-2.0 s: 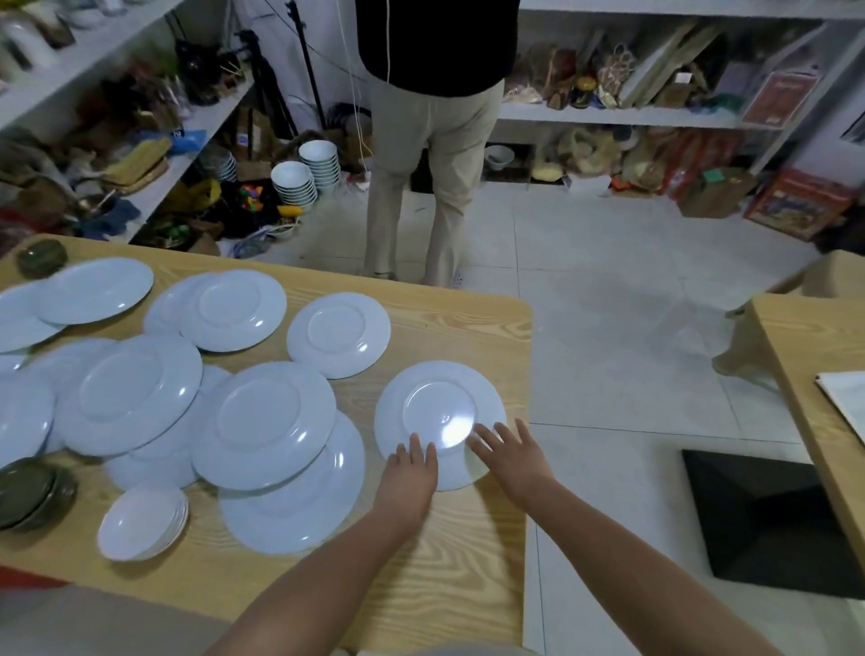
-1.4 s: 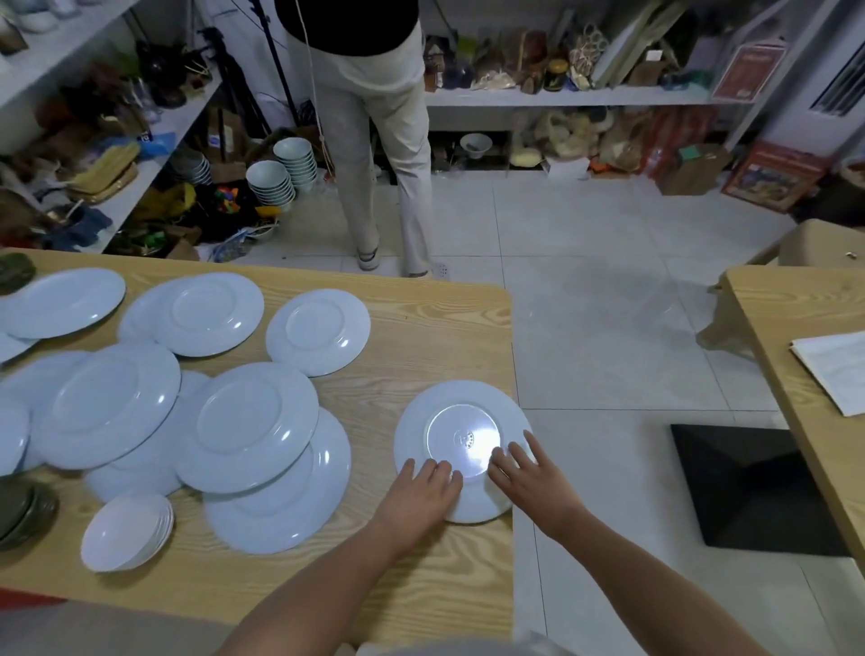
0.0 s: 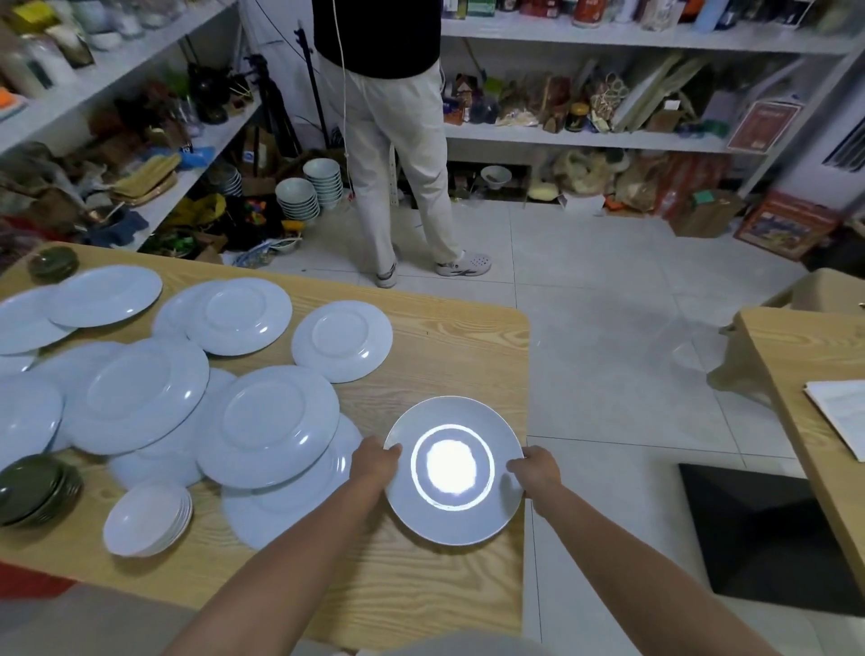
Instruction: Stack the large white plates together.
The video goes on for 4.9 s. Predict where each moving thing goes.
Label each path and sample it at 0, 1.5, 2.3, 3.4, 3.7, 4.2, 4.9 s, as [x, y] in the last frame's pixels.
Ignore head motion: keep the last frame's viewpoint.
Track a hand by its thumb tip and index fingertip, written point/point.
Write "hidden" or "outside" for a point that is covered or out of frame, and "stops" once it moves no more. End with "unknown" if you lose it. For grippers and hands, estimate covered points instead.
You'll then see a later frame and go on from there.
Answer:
large white plate: [268, 425] [343, 381] [423, 408] [453, 471] [453, 468] [460, 464] [460, 464]
large white plate: [291, 495] [291, 495] [291, 495] [291, 495] [291, 495] [291, 495] [288, 522]
left hand: [397, 445]/[390, 456] [287, 415]/[291, 415] [347, 411]/[369, 433] [390, 472]/[392, 478] [390, 473]/[394, 481] [290, 528]/[277, 477] outside/[279, 557]
right hand: [514, 471]/[507, 465] [384, 395]/[382, 356] [473, 365]/[485, 385] [489, 445]/[511, 441] [488, 441]/[509, 435] [371, 473]/[362, 425] [344, 573]/[319, 509]

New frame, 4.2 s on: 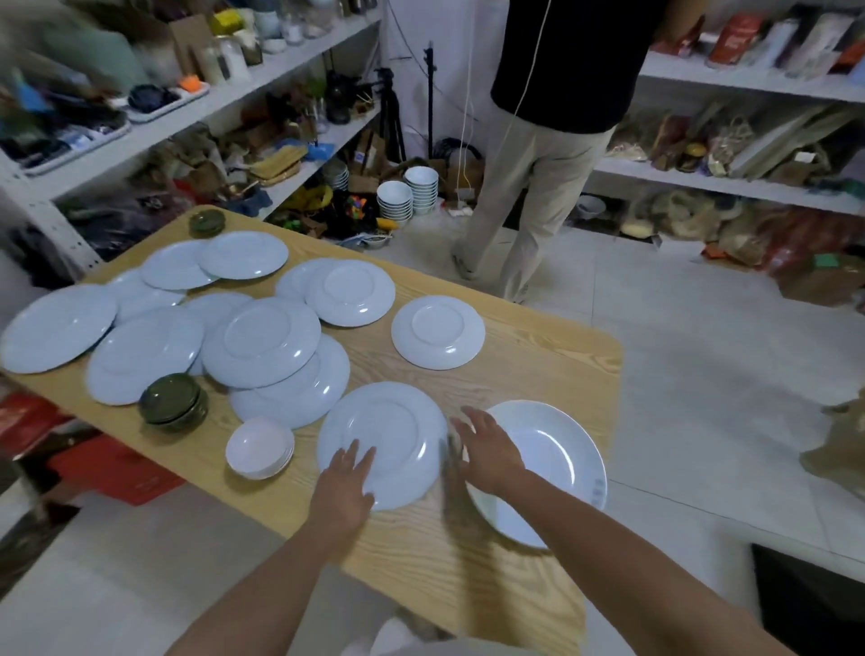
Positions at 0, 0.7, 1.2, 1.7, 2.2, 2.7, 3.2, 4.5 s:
large white plate: [383, 444] [378, 481] [369, 494] [416, 405] [529, 460] [543, 470] [543, 473] [533, 461]
left hand: [374, 488]/[368, 440] [331, 632]/[359, 512] [326, 572]/[356, 511] [359, 375]/[352, 396] [469, 465]/[467, 468] [486, 492]/[495, 517] [481, 498]/[499, 532] [435, 329]/[412, 354]
right hand: [457, 456]/[454, 410] [416, 543]/[402, 478] [407, 590]/[398, 503] [463, 450]/[458, 454] [613, 465]/[607, 486] [618, 459]/[619, 469] [604, 457]/[604, 453] [482, 302]/[465, 288]

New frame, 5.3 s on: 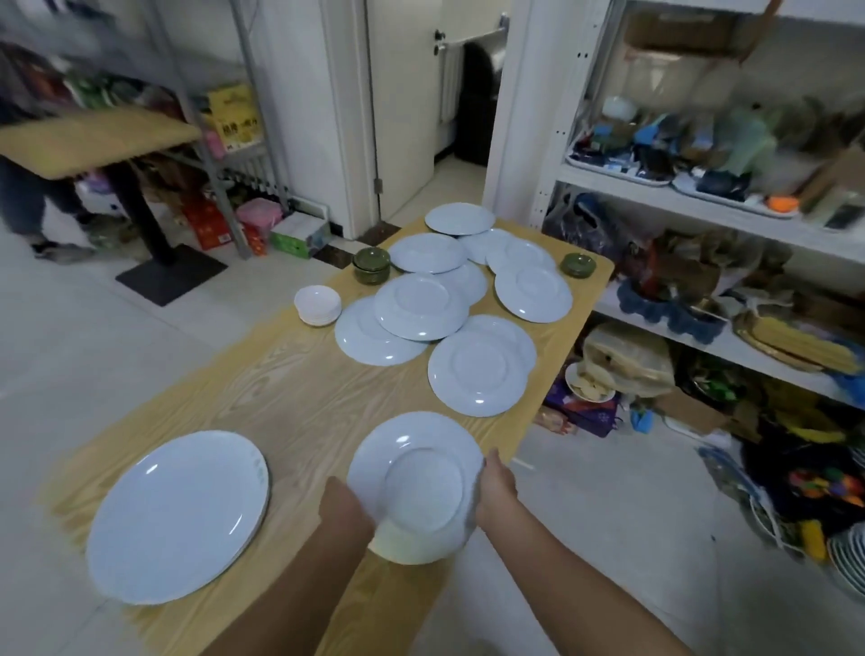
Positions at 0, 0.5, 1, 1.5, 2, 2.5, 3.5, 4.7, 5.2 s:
medium white plate: [400, 452] [399, 447] [385, 436] [390, 427] [390, 427] [390, 427] hidden hidden hidden
medium white plate: [477, 372] [477, 372] [477, 372] [480, 372] [465, 350] [413, 386] [383, 434] stops
medium white plate: [508, 337] [508, 337] [508, 337] [508, 337] [508, 337] [508, 337] [508, 337] [506, 349] [438, 341]

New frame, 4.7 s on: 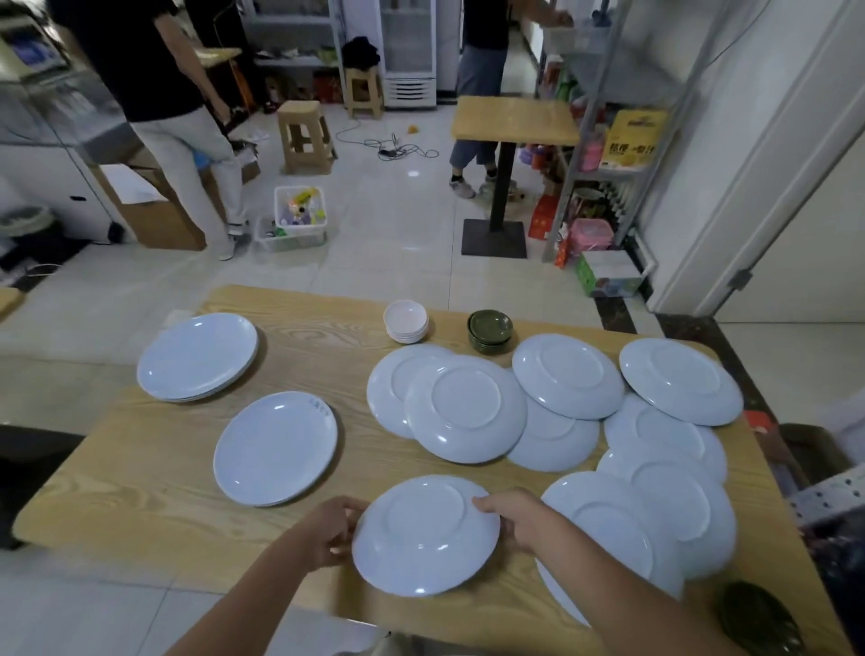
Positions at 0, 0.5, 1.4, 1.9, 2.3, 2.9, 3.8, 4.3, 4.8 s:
medium white plate: [426, 534] [349, 433] [282, 439] [274, 448] stops
large white plate: [465, 407] [465, 407] [465, 407] [465, 407] [467, 406] [463, 407] [338, 355] [230, 363] [211, 363]
left hand: [340, 537]/[376, 520] [285, 456]/[283, 476] [221, 452]/[223, 474] [351, 413]/[353, 410] [432, 427]/[414, 413] [408, 422]/[417, 377] [260, 370]/[261, 392] [177, 399]/[173, 409] [162, 395]/[170, 402]
right hand: [470, 508]/[473, 504] [415, 420]/[411, 428] [333, 449]/[326, 456] [467, 466]/[457, 468] [492, 443]/[513, 440] [491, 429]/[510, 403] [378, 387]/[384, 366] [248, 392]/[242, 387] [226, 380]/[231, 384]

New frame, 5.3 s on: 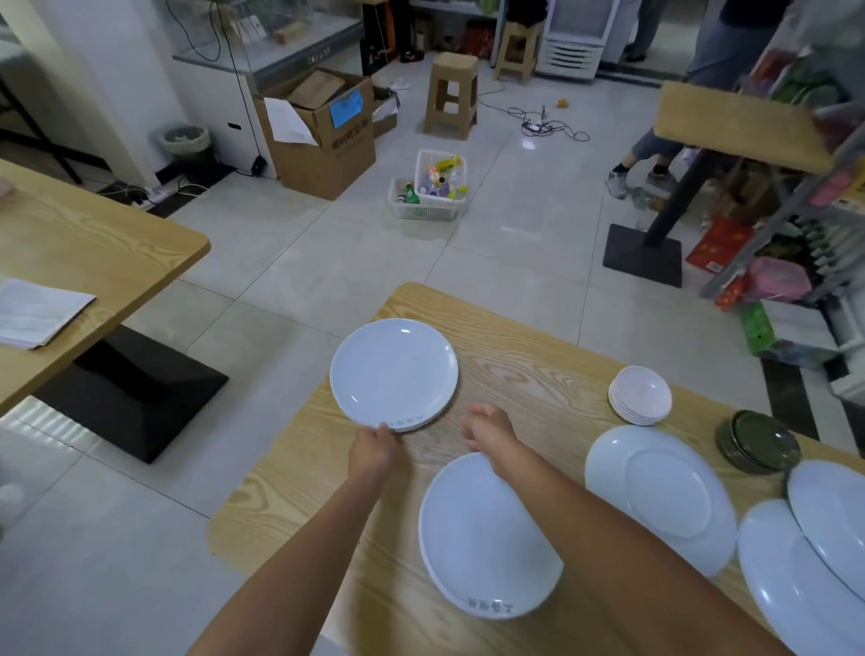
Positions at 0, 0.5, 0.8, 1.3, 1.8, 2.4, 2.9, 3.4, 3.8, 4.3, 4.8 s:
large white plate: [661, 499] [665, 503] [662, 568] [651, 593] [669, 600] [645, 508] [444, 407] [397, 377] [392, 375] [384, 366] [384, 366]
left hand: [381, 423]/[388, 441] [565, 493]/[558, 447] [606, 555]/[588, 507] [626, 583]/[580, 521] [661, 566]/[612, 540] [549, 524]/[565, 508] [403, 425]/[389, 395] [363, 407]/[349, 397] [350, 393]/[333, 399] [547, 438]/[513, 422] [819, 626]/[795, 555]
right hand: [465, 421]/[465, 409] [676, 576]/[672, 522] [693, 628]/[665, 593] [729, 643]/[729, 637] [803, 607]/[761, 629] [742, 485]/[766, 503] [495, 439]/[492, 430] [443, 403]/[440, 415] [456, 393]/[454, 411] [704, 557]/[702, 549] outside

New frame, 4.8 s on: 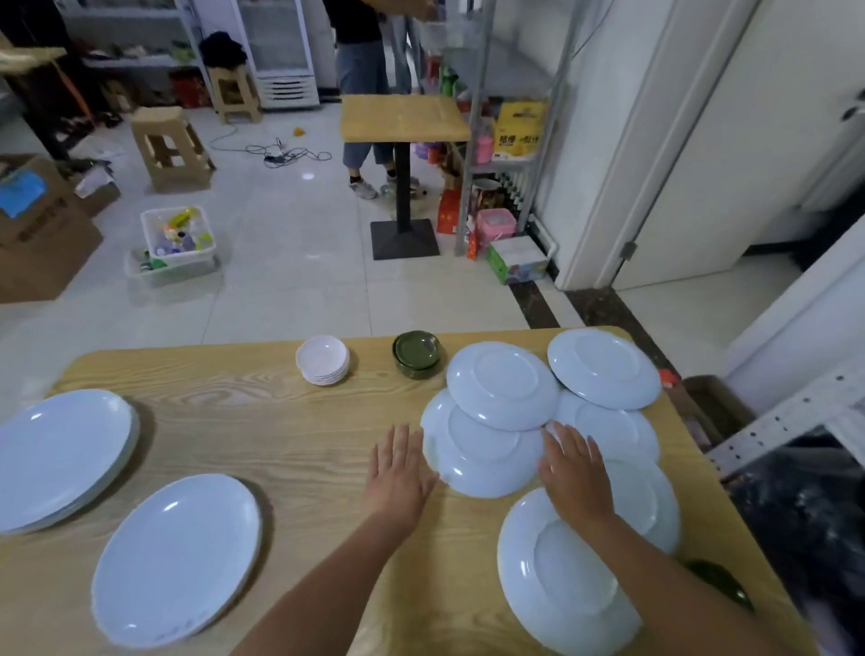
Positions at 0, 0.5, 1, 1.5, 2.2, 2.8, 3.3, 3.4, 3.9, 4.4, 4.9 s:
medium white plate: [573, 569] [573, 570] [540, 543] [430, 439] [202, 528] [187, 556] [176, 554] stops
medium white plate: [632, 502] [632, 502] [632, 502] [632, 502] [632, 502] [632, 502] [632, 502] [632, 502] [603, 505] [607, 508] [584, 479]
left hand: [435, 465]/[417, 424] [531, 549]/[502, 519] [463, 524]/[485, 481] [372, 479]/[372, 504] [113, 584]/[133, 614] [94, 636]/[107, 633] [245, 517]/[222, 488] [304, 487]/[288, 452] [512, 497]/[503, 473] [569, 502]/[571, 503] [542, 477]/[539, 433]
right hand: [547, 472]/[549, 470] [600, 523]/[616, 513] [569, 488]/[569, 476] [496, 432]/[494, 465] [258, 527]/[274, 532] [244, 545]/[258, 544] [423, 471]/[430, 479] [475, 471]/[485, 472] [630, 488]/[654, 482] [644, 489]/[671, 497] [617, 448]/[625, 438]

